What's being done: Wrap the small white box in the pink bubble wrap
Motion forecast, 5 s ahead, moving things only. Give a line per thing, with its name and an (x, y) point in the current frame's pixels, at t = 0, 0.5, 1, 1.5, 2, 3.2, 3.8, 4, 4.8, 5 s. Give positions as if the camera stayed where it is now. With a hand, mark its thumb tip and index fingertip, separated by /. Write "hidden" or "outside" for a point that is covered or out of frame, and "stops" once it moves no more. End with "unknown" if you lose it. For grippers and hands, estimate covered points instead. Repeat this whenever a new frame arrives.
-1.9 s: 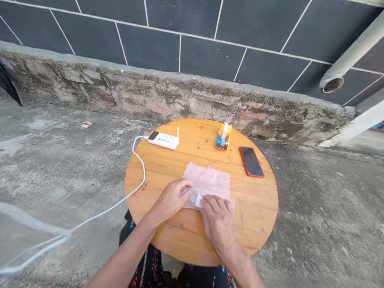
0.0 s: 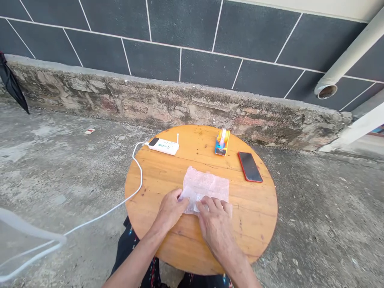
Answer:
left hand: (188, 199)/(186, 202) (196, 199)/(195, 204) (199, 209)/(203, 212) (194, 226)/(208, 210) (202, 218)/(210, 215) (197, 218)/(207, 218) (195, 217)/(208, 218) (196, 215)/(208, 218) (199, 214)/(207, 219) (199, 214)/(206, 219)
right hand: (203, 212)/(197, 206) (207, 213)/(198, 208) (213, 212)/(203, 203) (213, 209)/(205, 198) (225, 212)/(216, 203) (218, 213)/(217, 218) (217, 209)/(221, 216) (215, 209)/(219, 213) (211, 211)/(212, 199) (209, 217)/(210, 201)

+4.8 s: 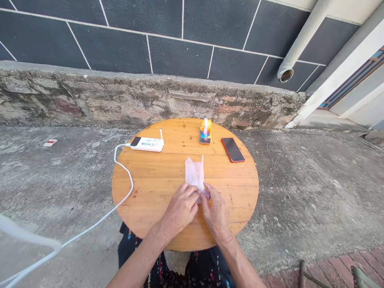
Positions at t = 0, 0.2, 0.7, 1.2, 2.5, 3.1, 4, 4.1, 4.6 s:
pink bubble wrap sheet: (195, 176) (196, 176) (196, 177) (197, 176) (198, 177) (198, 178) (195, 186) stops
left hand: (194, 199)/(202, 202) (194, 199)/(201, 202) (192, 200)/(202, 196) (197, 192)/(195, 196) (193, 193)/(201, 178) (195, 191)/(204, 186) (192, 203)/(199, 192) (190, 210)/(197, 196) (189, 208)/(198, 198)
right hand: (204, 195)/(203, 184) (203, 199)/(202, 186) (203, 199)/(199, 188) (201, 200)/(199, 185) (202, 198)/(198, 183) (200, 209)/(199, 186) (205, 207)/(196, 193) (204, 208)/(196, 193) (204, 204)/(195, 191)

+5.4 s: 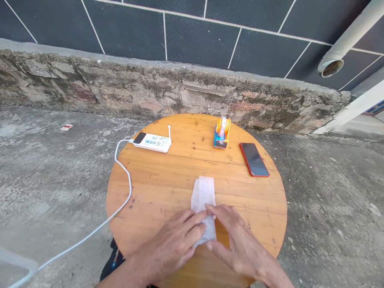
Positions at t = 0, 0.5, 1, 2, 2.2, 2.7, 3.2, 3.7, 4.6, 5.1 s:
pink bubble wrap sheet: (204, 206) (202, 209) (203, 207) (202, 202) (202, 200) (202, 208) (198, 217) (197, 217) (197, 217) (199, 219)
small white box with red logo: hidden hidden (205, 219) (203, 205) (203, 202) (202, 210) (198, 220) stops
left hand: (191, 240)/(207, 231) (190, 238)/(207, 230) (194, 230)/(206, 213) (200, 212)/(202, 192) (197, 203)/(199, 189) (195, 203)/(201, 195) (193, 220)/(198, 205) (194, 218)/(198, 204) stops
right hand: (213, 243)/(209, 207) (215, 221)/(207, 205) (212, 206)/(200, 203) (205, 213)/(201, 201) (205, 206)/(205, 188) (206, 209)/(204, 198) (213, 204)/(208, 199) (202, 189)/(199, 191) (201, 193)/(201, 197) (201, 197)/(202, 204)

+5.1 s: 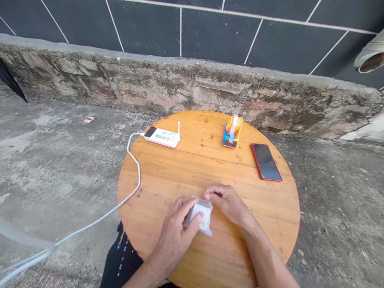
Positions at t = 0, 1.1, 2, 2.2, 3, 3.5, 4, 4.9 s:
pink bubble wrap sheet: (202, 216) (201, 218) (200, 218) (202, 217) (206, 201) (204, 196) stops
small white box with red logo: (201, 217) (201, 218) (200, 218) (202, 216) (207, 200) (205, 195) stops
left hand: (198, 214)/(201, 202) (198, 213)/(201, 200) (197, 214)/(201, 200) (197, 213)/(199, 199) (194, 211)/(199, 200) (176, 236)/(182, 218) (180, 230)/(183, 218) (184, 215)/(188, 198)
right hand: (206, 194)/(206, 202) (204, 202)/(205, 215) (210, 209)/(202, 212) (220, 216)/(212, 213) (212, 215)/(213, 200) (222, 270)/(220, 247) (221, 276)/(220, 251) (228, 253)/(231, 223)

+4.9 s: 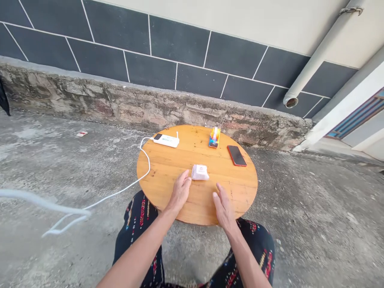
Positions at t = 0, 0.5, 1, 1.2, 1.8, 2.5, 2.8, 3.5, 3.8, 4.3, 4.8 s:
pink bubble wrap sheet: (200, 172) (201, 175) (202, 177) (203, 176) (202, 177) (202, 179) stops
small white box with red logo: (200, 171) (201, 174) (203, 176) (203, 176) (203, 176) (203, 179) (203, 178) (202, 179) (203, 182) (203, 187) (202, 190)
left hand: (189, 178)/(190, 171) (195, 174)/(196, 167) (195, 176)/(195, 171) (198, 177)/(199, 172) (197, 173)/(197, 168) (187, 173)/(189, 170) (192, 175)/(194, 172) (197, 180)/(199, 177) (197, 184)/(199, 179) (195, 194)/(198, 176) (195, 198)/(200, 185)
right hand: (216, 195)/(217, 185) (202, 177)/(207, 169) (212, 182)/(211, 180) (206, 182)/(205, 184) (207, 181)/(208, 170) (213, 189)/(211, 183) (212, 187)/(209, 185) (204, 169)/(203, 173) (206, 163)/(206, 168) (208, 159)/(207, 164) (210, 153)/(211, 157)

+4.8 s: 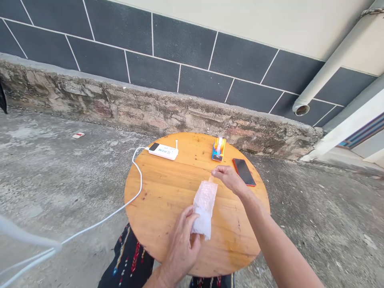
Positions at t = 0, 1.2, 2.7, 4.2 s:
pink bubble wrap sheet: (204, 209) (203, 214) (203, 201) (205, 208)
small white box with red logo: (202, 224) (212, 214) stops
left hand: (193, 235)/(200, 217) (184, 213)/(184, 211) (194, 184)/(193, 183) (172, 229)/(178, 228)
right hand: (213, 173)/(214, 178) (223, 222)/(218, 219) (219, 185)/(218, 186) (221, 244)/(222, 255)

